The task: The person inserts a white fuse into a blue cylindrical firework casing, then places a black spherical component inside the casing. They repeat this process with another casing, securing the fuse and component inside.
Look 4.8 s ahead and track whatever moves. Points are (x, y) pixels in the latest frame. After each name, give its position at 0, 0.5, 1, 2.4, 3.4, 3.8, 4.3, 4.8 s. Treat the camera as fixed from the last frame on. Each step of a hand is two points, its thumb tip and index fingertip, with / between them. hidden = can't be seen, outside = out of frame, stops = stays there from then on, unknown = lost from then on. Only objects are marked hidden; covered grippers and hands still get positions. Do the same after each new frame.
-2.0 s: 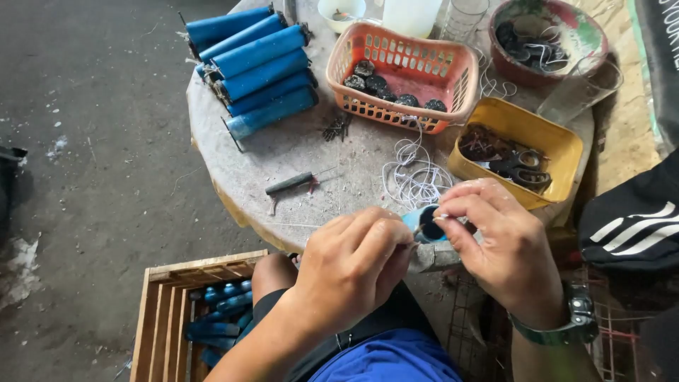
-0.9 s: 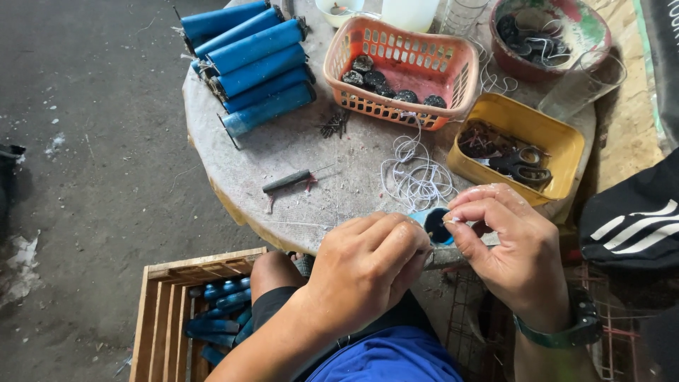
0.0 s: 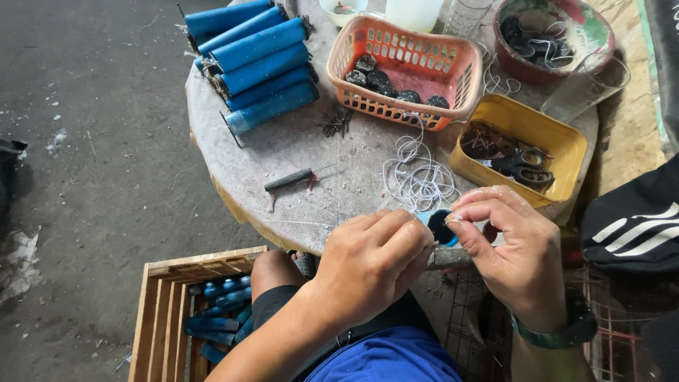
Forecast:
blue cylindrical casing: (438, 227) (433, 229) (412, 229) hidden hidden (403, 246) hidden hidden
white fuse string: (456, 219) (448, 216) (428, 219) hidden hidden hidden hidden hidden
left hand: (431, 237)/(419, 247) (417, 234)/(406, 244) (392, 237)/(378, 255) (394, 210)/(381, 229) (386, 204)/(375, 229) (381, 213)/(362, 225) (341, 212)/(323, 228) (352, 210)/(328, 223)
right hand: (454, 215)/(456, 225) (445, 218)/(447, 227) (428, 219)/(432, 227) (418, 216)/(420, 225) (421, 212)/(421, 218) (405, 218)/(405, 222) (370, 233)/(369, 231) (363, 241)/(378, 222)

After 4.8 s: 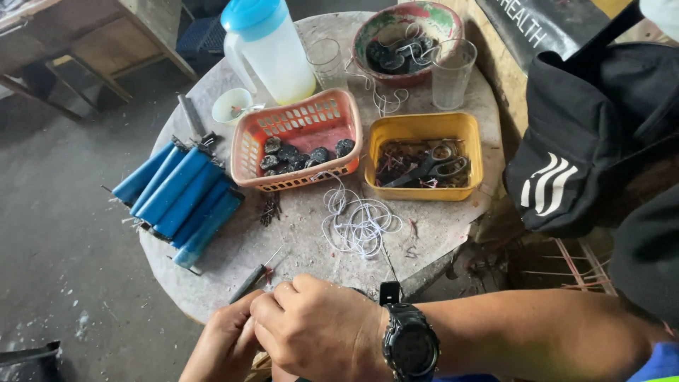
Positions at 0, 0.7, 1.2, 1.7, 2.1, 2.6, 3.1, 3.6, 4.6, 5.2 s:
blue cylindrical casing: hidden (317, 326) (333, 335) (320, 338) (311, 332) (313, 323) (321, 322) (322, 320) (316, 318) (311, 317)
white fuse string: hidden hidden (333, 317) (326, 321) (309, 320) (309, 306) (318, 299) (322, 296) (319, 300) (309, 294)
left hand: (276, 307)/(260, 330) (303, 324)/(294, 336) (321, 339)/(310, 352) (305, 336)/(297, 349) (294, 325)/(290, 334) (292, 317)/(289, 331) (292, 311)/(291, 321) (291, 299)/(296, 318) (291, 294)/(293, 312) (288, 291)/(288, 310)
right hand: (262, 354)/(275, 325) (302, 319)/(312, 318) (332, 322)/(343, 321) (325, 326)/(332, 323) (308, 322)/(317, 317) (308, 310)/(316, 308) (314, 303)/(330, 302) (319, 302)/(332, 301) (317, 303)/(324, 303) (307, 298)/(315, 299)

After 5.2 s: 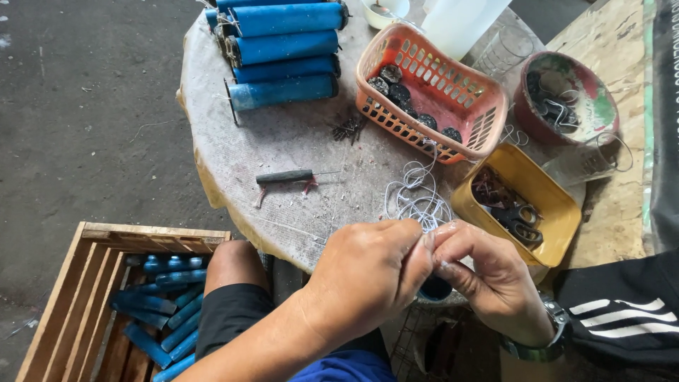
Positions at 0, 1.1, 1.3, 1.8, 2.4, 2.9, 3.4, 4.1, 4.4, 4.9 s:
blue cylindrical casing: (433, 288) (436, 282) (433, 276) (424, 275) (432, 276) (427, 275) (428, 274) (431, 282) (436, 288) (429, 285)
thin metal pin: hidden hidden hidden hidden (434, 244) (431, 249) (430, 246) (429, 258) stops
left hand: (430, 246)/(403, 260) (435, 236)/(410, 247) (429, 224)/(406, 243) (418, 212)/(393, 244) (433, 209)/(410, 237) (424, 211)/(404, 241) (425, 204)/(407, 244) (425, 237)/(398, 253) (439, 235)/(407, 251) (419, 221)/(393, 247)
right hand: (443, 267)/(440, 271) (450, 260)/(446, 268) (450, 259)/(447, 265) (442, 260)/(438, 268) (454, 261)/(451, 267) (454, 259)/(444, 264) (454, 258)/(444, 260) (454, 265)/(446, 270) stops

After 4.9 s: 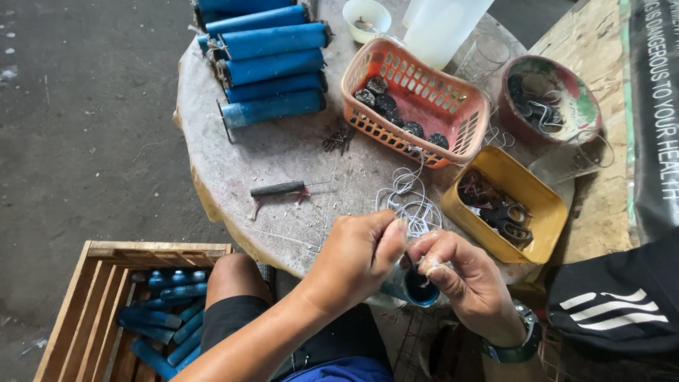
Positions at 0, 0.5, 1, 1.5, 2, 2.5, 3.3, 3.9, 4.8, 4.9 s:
blue cylindrical casing: (414, 286) (410, 288) (406, 285) (402, 282) (405, 279) (412, 266) (433, 280) (432, 265) (411, 272) (412, 268)
white fuse string: (429, 272) (425, 278) (424, 282) (437, 287) (432, 286) (433, 273) (459, 286) (455, 253) (413, 254) (417, 250)
thin metal pin: (410, 261) (410, 264) (414, 268) (412, 264) (409, 264) (409, 250) (417, 269) (411, 254) (408, 284) (412, 280)
left hand: (401, 227)/(378, 252) (404, 225)/(386, 252) (421, 223)/(400, 254) (413, 219)/(392, 245) (411, 218)/(391, 243) (414, 207)/(390, 229) (404, 234)/(386, 266) (387, 235)/(375, 274) (404, 315)/(404, 333) (403, 311)/(402, 329)
right hand: (436, 270)/(431, 276) (434, 274)/(426, 278) (434, 275)/(427, 279) (410, 304)/(428, 268) (386, 284)/(422, 257) (396, 270)/(418, 250) (422, 275)/(430, 257) (432, 280)/(412, 250) (427, 291)/(400, 247) (428, 289)/(404, 244)

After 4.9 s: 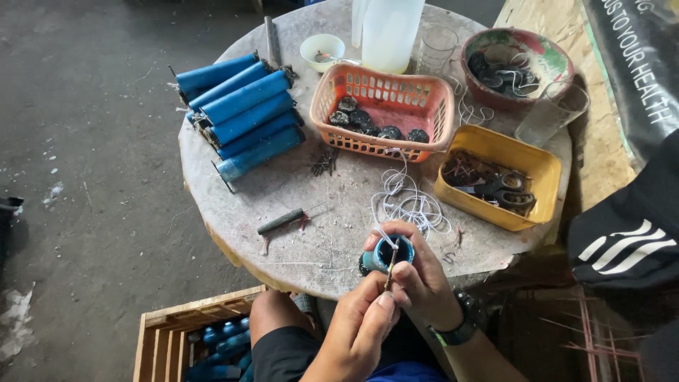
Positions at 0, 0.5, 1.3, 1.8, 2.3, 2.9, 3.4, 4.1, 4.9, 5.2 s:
blue cylindrical casing: (387, 255) (385, 245) (372, 253) (388, 243) (388, 264) (388, 278) (390, 279) (395, 269) (385, 253) (384, 246)
white fuse string: (386, 238) (385, 225) (393, 250) (410, 237) (409, 256) (396, 262) (399, 262) (407, 257) (394, 245) (395, 252)
thin metal pin: (392, 265) (394, 253) (392, 269) (387, 249) (379, 265) hidden hidden hidden (383, 240) (380, 236)
left hand: (389, 294)/(395, 311) (396, 281)/(407, 289) (395, 297)/(370, 232) (377, 264)/(382, 250) (362, 253)/(365, 264) (372, 236)/(363, 251) (379, 227)/(371, 245) (388, 210)/(379, 241) (371, 200)/(360, 231) (379, 197)/(373, 228)
right hand: (401, 268)/(379, 236) (414, 240)/(377, 225) (395, 247)/(389, 241) (408, 236)/(409, 238) (409, 257)/(407, 255) (394, 262)/(392, 265) (398, 261)/(401, 263) (406, 252)/(408, 254) (402, 229)/(393, 234) (407, 213)/(396, 225)

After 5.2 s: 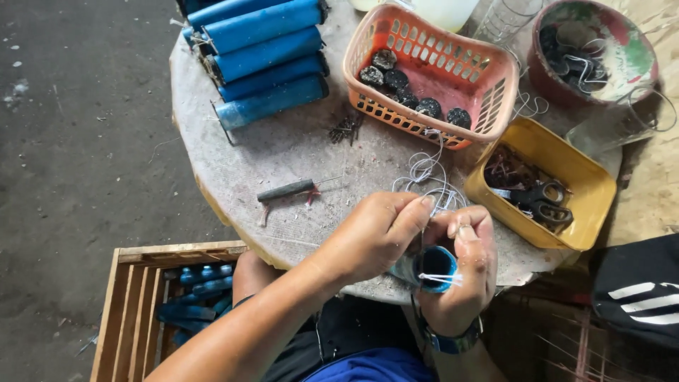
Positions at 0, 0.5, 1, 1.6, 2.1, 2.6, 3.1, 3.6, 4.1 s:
blue cylindrical casing: (426, 267) (426, 261) (456, 289) (409, 265) (396, 270) (388, 287) (437, 293) (463, 281) (465, 276)
white fuse string: (440, 278) (447, 269) (481, 299) (452, 271) (439, 254) (415, 276) (455, 308) (485, 292) (481, 277)
thin metal pin: (421, 253) (417, 247) (438, 276) (426, 262) (401, 256) (392, 260) (435, 284) (464, 271) hidden
left hand: (431, 204)/(414, 238) (408, 199)/(409, 238) (421, 230)/(414, 268) (421, 212)/(407, 239) (369, 232)/(366, 280) (373, 251)/(365, 276) (417, 249)/(427, 249) (438, 246)/(450, 244) (444, 242)/(454, 244)
right hand: (468, 235)/(445, 244) (488, 209)/(443, 234) (465, 347)/(463, 272) (407, 293)/(415, 230) (416, 292)/(418, 240) (406, 279)/(401, 270) (461, 306)/(447, 298) (476, 278)/(469, 281) (474, 267)/(474, 273)

